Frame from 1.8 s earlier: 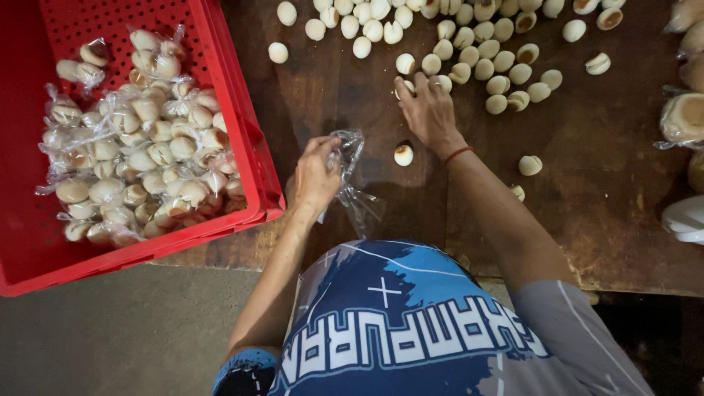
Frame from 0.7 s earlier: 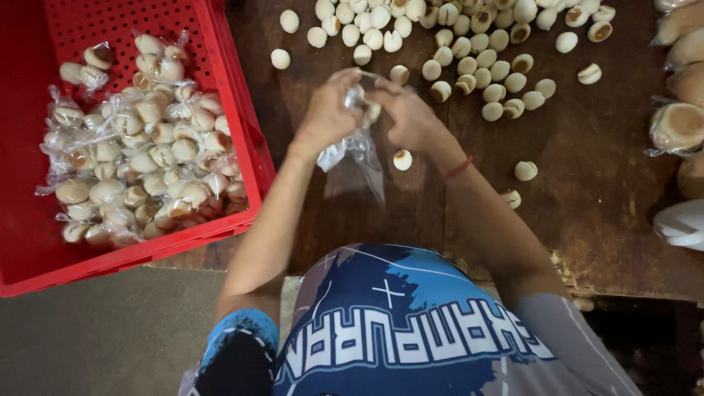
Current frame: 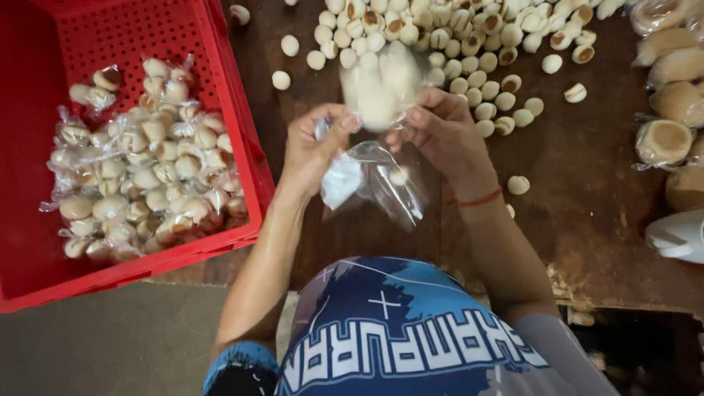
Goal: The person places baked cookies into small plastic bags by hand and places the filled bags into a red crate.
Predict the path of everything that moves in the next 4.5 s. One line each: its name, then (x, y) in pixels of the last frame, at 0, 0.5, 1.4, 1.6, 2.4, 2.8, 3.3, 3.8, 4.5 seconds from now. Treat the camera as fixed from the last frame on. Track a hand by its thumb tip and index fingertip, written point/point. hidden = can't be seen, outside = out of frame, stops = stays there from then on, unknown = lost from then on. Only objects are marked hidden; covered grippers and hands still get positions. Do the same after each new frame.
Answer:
folded stack of plastic bags: (341, 178) (326, 183) (318, 187) (320, 181) (327, 158) (379, 207) (349, 198) (365, 207) (355, 198)
small clear plastic bag: (381, 93) (376, 134) (352, 139) (278, 103) hidden hidden hidden hidden hidden
handful of round cookies: (381, 85) (377, 139) (351, 141) (278, 103) hidden hidden hidden hidden hidden
small clear plastic bag: (394, 189) (350, 168) (346, 171) (298, 132) (377, 128) (398, 100) (419, 139) (401, 132) (372, 168)
left hand: (354, 115)/(358, 113) (361, 125)/(368, 131) (343, 123)/(343, 120) (229, 72)/(225, 75) (346, 92)/(343, 78) (402, 171)/(378, 131) (353, 134)/(356, 135) (359, 152)/(365, 157) (362, 147)/(363, 147)
right hand: (407, 118)/(411, 122) (376, 107)/(374, 110) (372, 119)/(372, 118) (343, 120)/(339, 99) (361, 135)/(357, 144) (398, 71)/(390, 71) (411, 122)/(418, 108) (408, 119)/(414, 100) (469, 173)/(486, 161)

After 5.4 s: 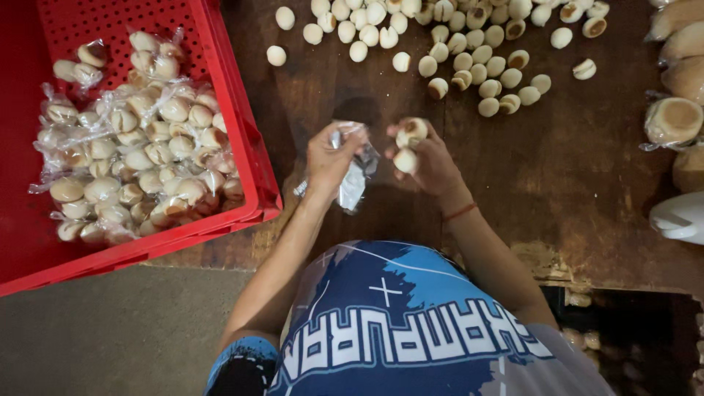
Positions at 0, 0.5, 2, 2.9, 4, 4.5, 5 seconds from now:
folded stack of plastic bags: (351, 186) (365, 191) (346, 167) hidden hidden (336, 164) (246, 105)
small clear plastic bag: (354, 152) (389, 148) (395, 106) (412, 103) (390, 120) (376, 121) hidden
handful of round cookies: (409, 143) (395, 151) (389, 134) (412, 104) (390, 127) (377, 127) hidden
left hand: (361, 133)/(362, 128) (385, 136)/(385, 138) (387, 115)/(390, 69) (381, 86)/(381, 75) (385, 102)/(383, 90) (364, 97)/(363, 95) outside
right hand: (405, 144)/(399, 131) (396, 138)/(393, 132) (402, 120)/(389, 98) (456, 83)/(449, 71) (400, 103)/(393, 98) (394, 102)/(392, 100) (369, 103)/(363, 87)

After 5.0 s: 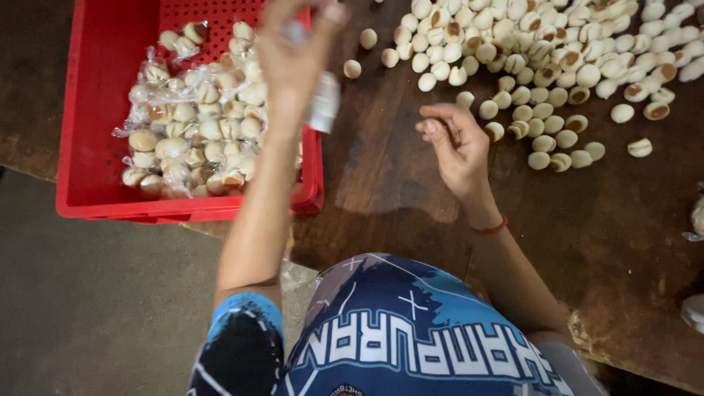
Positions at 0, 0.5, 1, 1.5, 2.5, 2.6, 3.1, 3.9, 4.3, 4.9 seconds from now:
folded stack of plastic bags: (322, 101) (460, 112) (425, 139) (411, 173) (381, 187) (380, 188) (388, 200) (375, 198) (370, 197) (381, 180)
small clear plastic bag: hidden hidden (430, 101) (444, 129) (424, 154) (426, 157) (419, 144) (414, 170) (420, 167) (421, 123)
handful of round cookies: hidden hidden hidden hidden hidden hidden hidden (496, 122) (496, 120) (430, 135)
left hand: (337, 9)/outside (501, 139)/(496, 58) (459, 97)/(445, 61) (429, 117)/(436, 113) (409, 138)/(408, 142) (406, 138)/(408, 141) (408, 144)/(410, 152) (383, 159)/(401, 151) (403, 159)/(410, 147) (421, 150)/(426, 115)
right hand: (426, 125)/(424, 109) (428, 136)/(443, 96) (440, 120)/(442, 119) (460, 113)/(457, 118) (442, 132)/(438, 142) (442, 130)/(438, 143) (420, 158)/(434, 153) (460, 135)/(488, 115) (473, 126)/(490, 107) (426, 130)/(426, 120)

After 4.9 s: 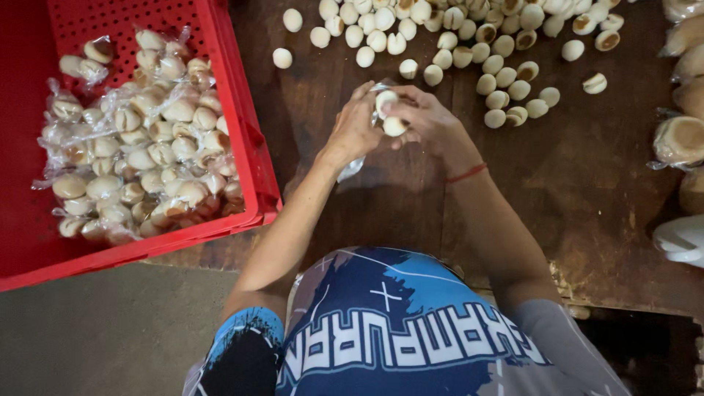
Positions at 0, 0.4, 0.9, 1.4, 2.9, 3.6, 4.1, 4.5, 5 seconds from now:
folded stack of plastic bags: (351, 168) (343, 149) (349, 146) (335, 168) (299, 208) (237, 202) (368, 126) (381, 127) (393, 126)
small clear plastic bag: (381, 101) (378, 97) (388, 74) (372, 108) (339, 156) hidden hidden hidden hidden
handful of round cookies: (391, 114) (380, 114) (378, 50) (368, 118) (336, 161) hidden hidden hidden hidden
left hand: (385, 130)/(385, 91) (380, 108)/(382, 72) (377, 97)/(379, 82) (368, 92)/(375, 106) (319, 138)/(319, 137) (246, 125)/(248, 125) (372, 110)/(361, 82) (384, 120)/(361, 94) (368, 122)/(358, 96)
right hand: (385, 109)/(385, 98) (399, 124)/(388, 115) (432, 98)/(427, 101) (382, 125)/(380, 123) (364, 137)/(365, 138) (359, 143)/(352, 136) (390, 120)/(388, 119) (404, 116)/(418, 108) (416, 112)/(422, 98)

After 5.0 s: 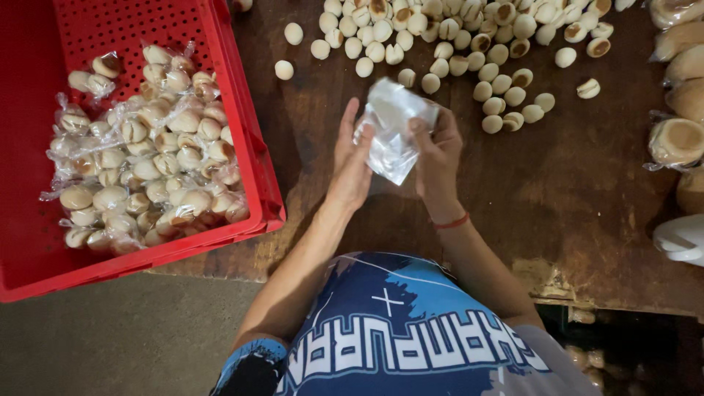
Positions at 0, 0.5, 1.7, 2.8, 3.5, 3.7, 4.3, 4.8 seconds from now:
folded stack of plastic bags: (393, 132) (379, 145) (369, 169) (334, 163) (339, 143) (291, 118) (337, 161) (309, 138)
small clear plastic bag: (405, 119) (422, 127) (408, 160) (389, 137) (384, 106) (388, 134) (364, 125) (396, 142)
handful of round cookies: hidden (503, 115) (503, 115) (397, 143) (389, 129) (386, 155) (362, 137) (397, 153)
left hand: (368, 128)/(357, 104) (387, 131)/(392, 128) (381, 139)/(383, 141) (377, 159)/(388, 113) (377, 120)/(379, 72) (369, 102)/(369, 93) (368, 97)/(379, 106) (384, 121)/(391, 101)
right hand: (415, 118)/(420, 105) (445, 107)/(445, 104) (428, 129)/(430, 130) (409, 112)/(388, 127) (398, 125)/(407, 129) (416, 98)/(420, 110) (392, 126)/(391, 128) (401, 106)/(396, 104)

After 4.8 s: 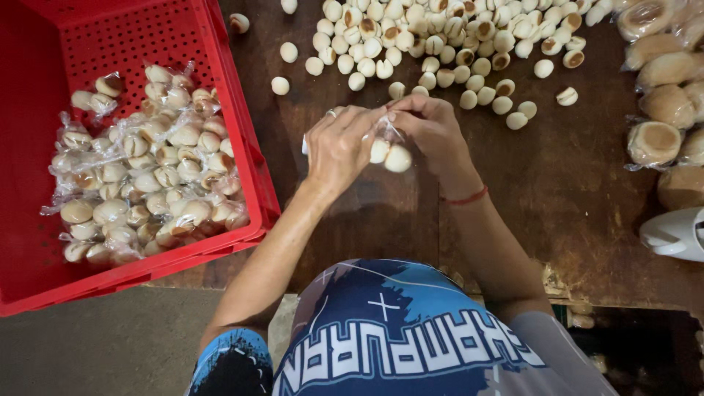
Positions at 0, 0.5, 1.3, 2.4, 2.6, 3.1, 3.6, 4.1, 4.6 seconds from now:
folded stack of plastic bags: (307, 144) (349, 161) (290, 118) (366, 158) (355, 161) (348, 164) (351, 176) (350, 168) (350, 162)
small clear plastic bag: (388, 145) (387, 130) (93, 100) stops
handful of round cookies: (389, 155) (388, 135) (93, 100) stops
small clear plastic bag: hidden hidden hidden (388, 129) (389, 130) (384, 134) (380, 146) (369, 148) (368, 160)
left hand: (376, 127)/(383, 108) (378, 122)/(380, 117) (297, 96)/(258, 63) (367, 116)/(372, 113) (369, 116)/(370, 118) (361, 122)/(363, 119) (363, 134)/(366, 136) (356, 138)/(350, 122) (355, 132)/(351, 120)
right hand: (393, 115)/(387, 113) (381, 125)/(384, 113) (365, 125)/(359, 115) (412, 103)/(413, 111) (412, 104)/(413, 110) (409, 107)/(412, 117) (402, 117)/(410, 115) (391, 138)/(391, 137) (386, 143)/(386, 147)

